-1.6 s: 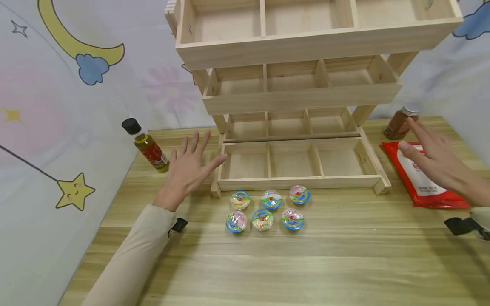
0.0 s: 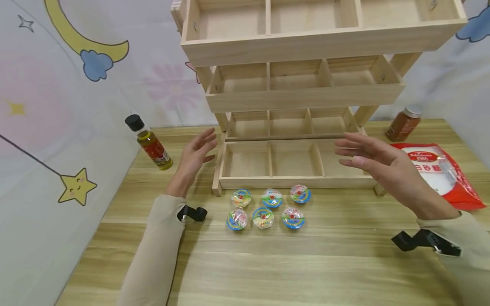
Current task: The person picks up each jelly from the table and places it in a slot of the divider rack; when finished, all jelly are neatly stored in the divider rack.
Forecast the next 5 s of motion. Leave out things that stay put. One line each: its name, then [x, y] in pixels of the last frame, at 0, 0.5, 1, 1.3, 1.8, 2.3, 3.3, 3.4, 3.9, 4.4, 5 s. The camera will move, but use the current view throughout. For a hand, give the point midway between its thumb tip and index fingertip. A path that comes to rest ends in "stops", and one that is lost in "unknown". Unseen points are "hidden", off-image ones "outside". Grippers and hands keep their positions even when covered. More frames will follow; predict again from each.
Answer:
pink jelly cup: [293, 218] [293, 218] [293, 218] [293, 218] [293, 218] [293, 218] [294, 220] [294, 220] [291, 210] [281, 183] [266, 161]
left hand: [211, 135] [214, 140] [217, 143] [218, 145] [217, 148] stops
right hand: [344, 148] [315, 171] [298, 193] [294, 203] [293, 209] [291, 216] [288, 221] [288, 221] [285, 211] [276, 185] [262, 163]

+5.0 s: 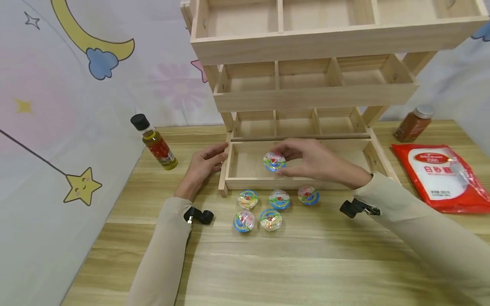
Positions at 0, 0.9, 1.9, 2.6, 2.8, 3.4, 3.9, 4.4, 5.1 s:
pink jelly cup: [274, 162] [250, 155] [244, 151] [242, 153] stops
right hand: [269, 164] [246, 156] [238, 153] [237, 155] [237, 155] [238, 154] [243, 154] [248, 163] [267, 176]

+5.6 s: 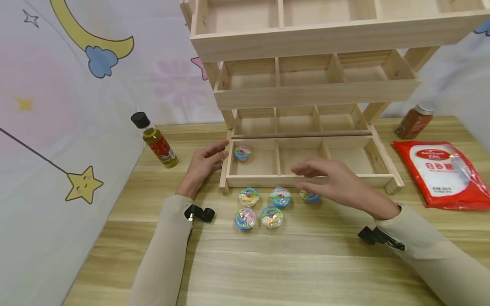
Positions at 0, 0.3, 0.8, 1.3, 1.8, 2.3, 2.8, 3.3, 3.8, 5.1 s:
pink jelly cup: [310, 194] [310, 194] [310, 194] [310, 194] [308, 194] [308, 196] [309, 196] [308, 196] [303, 187] [260, 160]
right hand: [290, 178] [296, 183] [302, 187] [302, 192] [302, 193] [300, 196] [301, 198] [300, 197] [296, 189] [255, 163]

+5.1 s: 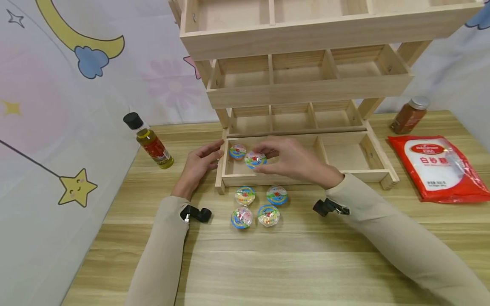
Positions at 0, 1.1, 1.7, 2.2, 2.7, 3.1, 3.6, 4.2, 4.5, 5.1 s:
pink jelly cup: [255, 159] [242, 161] [239, 164] stops
right hand: [250, 162] [236, 163] [233, 165] [234, 167] [232, 167] [231, 166] [241, 159] [253, 164] [258, 170] [267, 180]

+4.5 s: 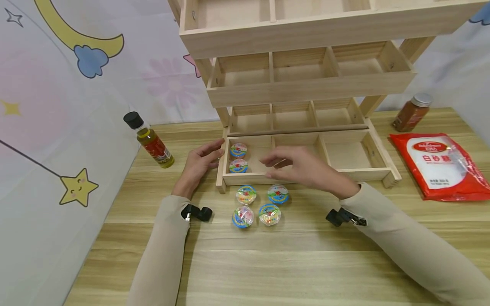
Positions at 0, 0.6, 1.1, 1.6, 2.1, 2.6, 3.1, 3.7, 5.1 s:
white and blue jelly cup: [278, 194] [278, 194] [278, 194] [278, 194] [278, 194] [278, 194] [278, 194] [278, 191] [271, 152]
right hand: [259, 169] [269, 179] [271, 181] [271, 187] [271, 193] [271, 195] [271, 196] [271, 192] [266, 154]

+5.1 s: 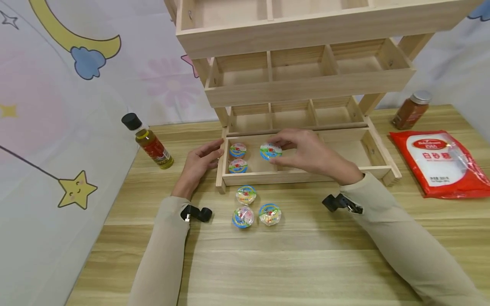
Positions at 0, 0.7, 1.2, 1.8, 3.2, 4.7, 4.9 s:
white and blue jelly cup: [270, 151] [276, 146] [282, 142] [284, 143] [284, 148] stops
right hand: [265, 154] [270, 147] [275, 144] [278, 144] [277, 148] [281, 148] [279, 153]

